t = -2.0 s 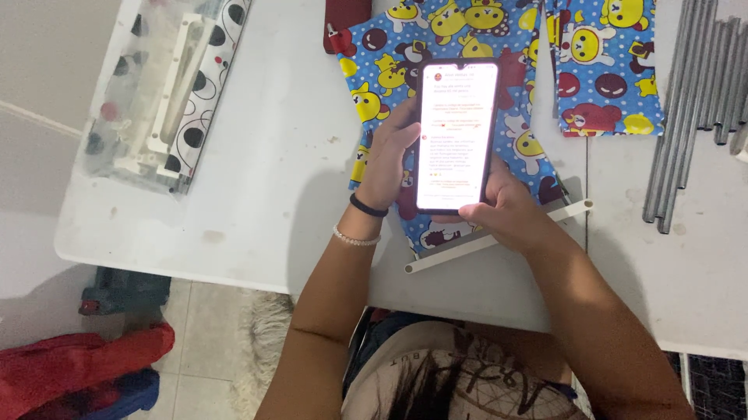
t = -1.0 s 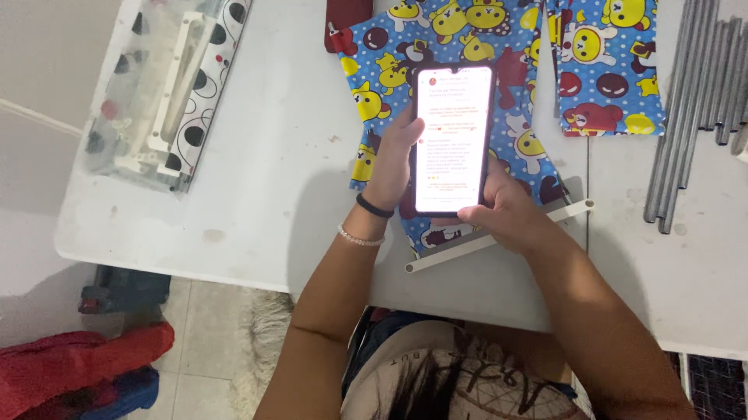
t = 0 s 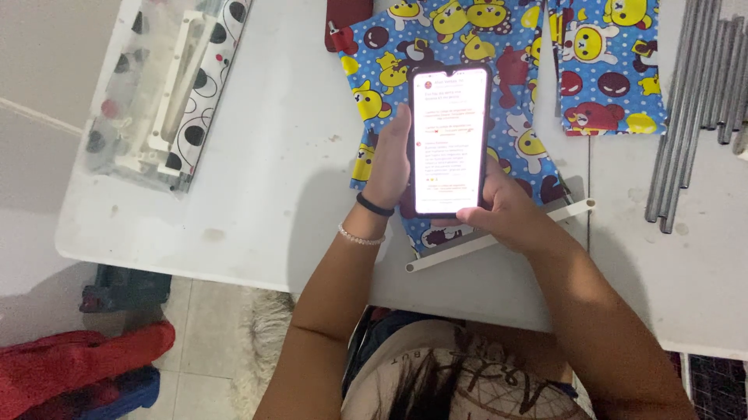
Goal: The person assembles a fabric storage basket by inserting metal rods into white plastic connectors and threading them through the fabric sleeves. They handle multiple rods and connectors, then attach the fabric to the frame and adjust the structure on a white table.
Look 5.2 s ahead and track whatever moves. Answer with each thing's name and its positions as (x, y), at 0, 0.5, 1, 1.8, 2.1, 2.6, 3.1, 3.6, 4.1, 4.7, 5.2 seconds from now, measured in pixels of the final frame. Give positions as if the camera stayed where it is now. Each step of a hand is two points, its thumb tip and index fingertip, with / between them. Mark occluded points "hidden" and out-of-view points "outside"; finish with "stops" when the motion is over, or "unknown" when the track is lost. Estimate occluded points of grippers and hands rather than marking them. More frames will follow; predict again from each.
black smartphone: (450, 141) (448, 144) (447, 142) (447, 142) (444, 143) (443, 142) (444, 141) (442, 142) (377, 148) (274, 158) (271, 153)
left hand: (400, 103)/(435, 99) (403, 99)/(439, 99) (413, 103)/(434, 108) (427, 118)/(437, 98) (420, 102)/(433, 107) (402, 89)/(428, 103) (402, 91)/(428, 105) (410, 95)/(420, 109) (347, 111)/(367, 123) (241, 127)/(241, 128) (382, 206)/(385, 207)
right hand: (449, 218)/(461, 164) (452, 220)/(461, 158) (450, 222)/(457, 156) (452, 216)/(461, 153) (449, 221)/(456, 155) (441, 214)/(456, 151) (435, 209)/(452, 150) (433, 218)/(456, 153) (484, 160)/(492, 127) (488, 244)/(490, 221) (505, 243)/(505, 223)

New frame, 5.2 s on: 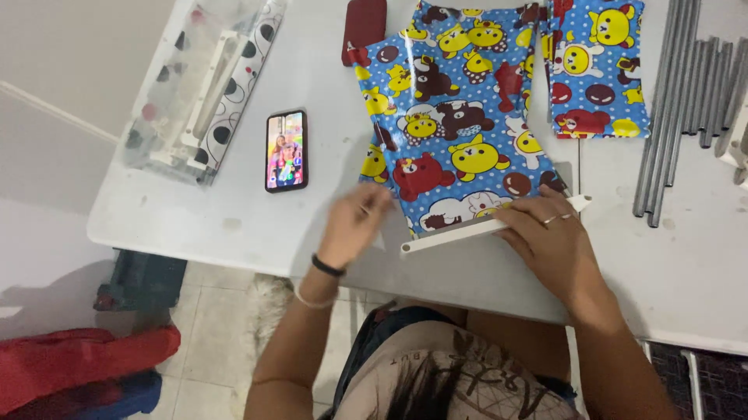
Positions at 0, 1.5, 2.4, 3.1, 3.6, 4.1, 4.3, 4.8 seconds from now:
white plastic connector bar: (496, 225) (509, 254) (491, 265) (489, 344) (490, 352) (491, 343) stops
large blue cartoon fabric sleeve: (452, 131) (454, 148) (450, 155) (448, 182) (452, 182) (448, 184) (445, 194) (453, 214)
left hand: (386, 194)/(389, 196) (412, 248)/(409, 276) (494, 250)/(507, 238) (550, 315)/(538, 306) (548, 316)/(534, 313) (553, 323)/(535, 301) (552, 310)/(545, 286) (420, 175)/(406, 153)
right hand: (498, 231)/(498, 212) (416, 280)/(426, 278) (515, 258)/(524, 252) (541, 328)/(567, 345) (548, 347)/(554, 345) (555, 331)/(564, 344) (558, 307)/(561, 316) (575, 303)/(573, 324)

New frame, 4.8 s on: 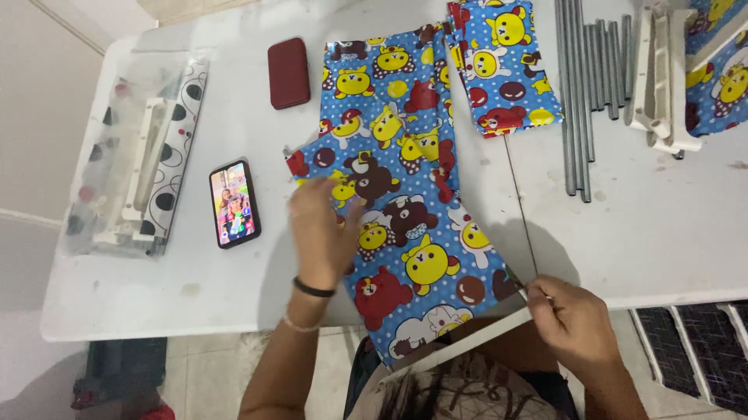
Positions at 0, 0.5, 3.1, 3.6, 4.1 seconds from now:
white plastic connector bar: (464, 345) (467, 345) hidden hidden (605, 323)
large blue cartoon fabric sleeve: (400, 233) (361, 216) (396, 132) stops
left hand: (360, 203)/(342, 185) (244, 183)/(222, 172) (409, 9)/(384, 7) (438, 159)/(410, 115) (419, 142)/(401, 107)
right hand: (533, 292)/(537, 312) (516, 305)/(533, 315) unknown

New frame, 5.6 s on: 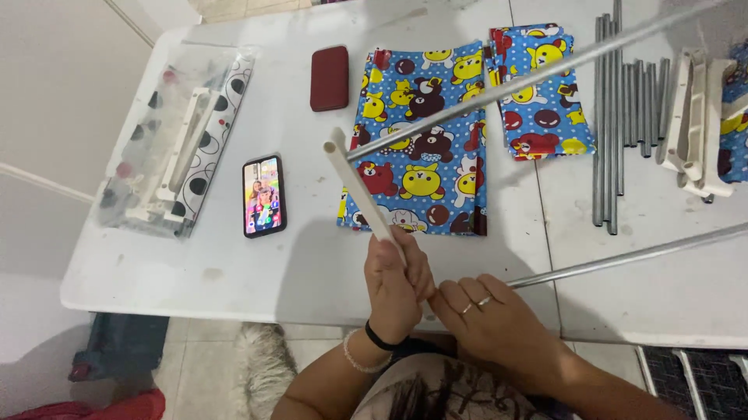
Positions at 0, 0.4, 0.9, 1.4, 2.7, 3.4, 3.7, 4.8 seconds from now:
white plastic connector bar: (376, 222) (397, 219) (315, 216) (316, 218) (403, 234) (443, 284) (436, 298) (388, 256)
long metal rod: (532, 79) (564, 114) (382, 79) (390, 79) (563, 176) (678, 278) (682, 301) (694, 334)
long metal rod: (625, 258) (639, 272) (633, 278) (617, 263) (595, 137) stops
left hand: (383, 241)/(412, 244) (402, 246)/(425, 256) (326, 232)/(353, 239) (324, 233)/(350, 237) (408, 260)/(421, 272) (436, 295)/(438, 290) (430, 310)/(432, 293) (390, 263)/(395, 299)
right hand: (439, 300)/(441, 299) (447, 315)/(454, 307) (470, 332)/(501, 298) (463, 365)/(502, 355) (506, 251)/(520, 230) (486, 276)/(510, 273) (501, 295)/(502, 287) (487, 332)/(564, 320)

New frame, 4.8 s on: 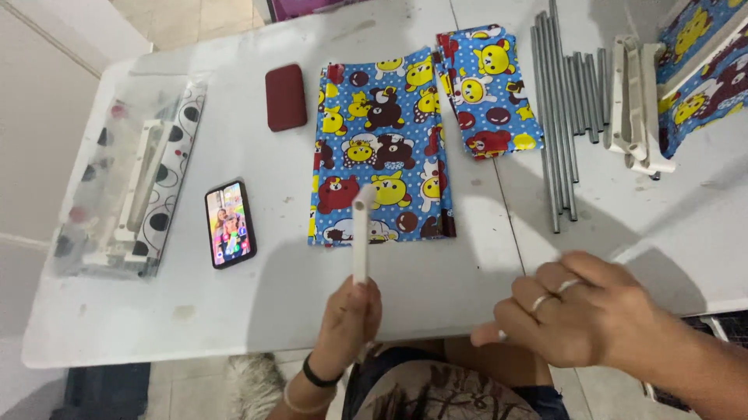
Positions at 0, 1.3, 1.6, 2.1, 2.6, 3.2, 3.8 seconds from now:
white plastic connector bar: (360, 274) (403, 239) (421, 255) (410, 272) (410, 274) (410, 293) (560, 152)
long metal rod: (654, 317) (544, 124) stops
left hand: (363, 282)/(372, 316) (401, 240)/(413, 266) (419, 255)/(430, 283) (411, 264)/(418, 293) (412, 265)/(416, 295) (417, 281)/(421, 300) (560, 216)/(571, 181)
right hand: (460, 344)/(532, 322) (516, 386)/(522, 390) (537, 325)/(533, 320) (526, 323)/(533, 338) (538, 340)/(522, 336) (530, 362)/(544, 384) (579, 209)/(587, 170)

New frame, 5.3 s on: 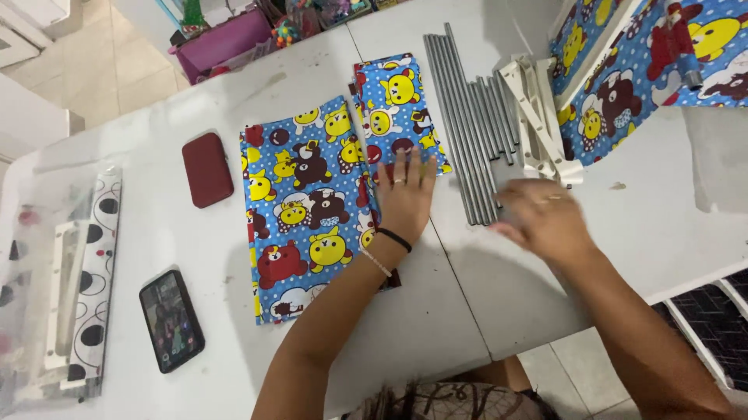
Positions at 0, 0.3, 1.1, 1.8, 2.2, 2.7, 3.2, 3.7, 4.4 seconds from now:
small blue cartoon fabric sleeve: (614, 99) (614, 99) (660, 160) (703, 207) (729, 326) (478, 199) (394, 120) (391, 125) (391, 125)
left hand: (424, 186)/(435, 159) (495, 193)/(528, 154) (660, 56)/(736, 18) (648, 67)/(721, 32) (665, 60)/(743, 19) (407, 169)/(406, 142) (254, 186)/(243, 153) (284, 184)/(276, 158) outside
right hand: (495, 223)/(503, 194) (618, 117)/(650, 129) (691, 185)/(708, 218) (664, 259)/(685, 278) (734, 367)/outside (492, 211)/(503, 152) (408, 126)/(414, 81) (492, 145)/(494, 125) outside

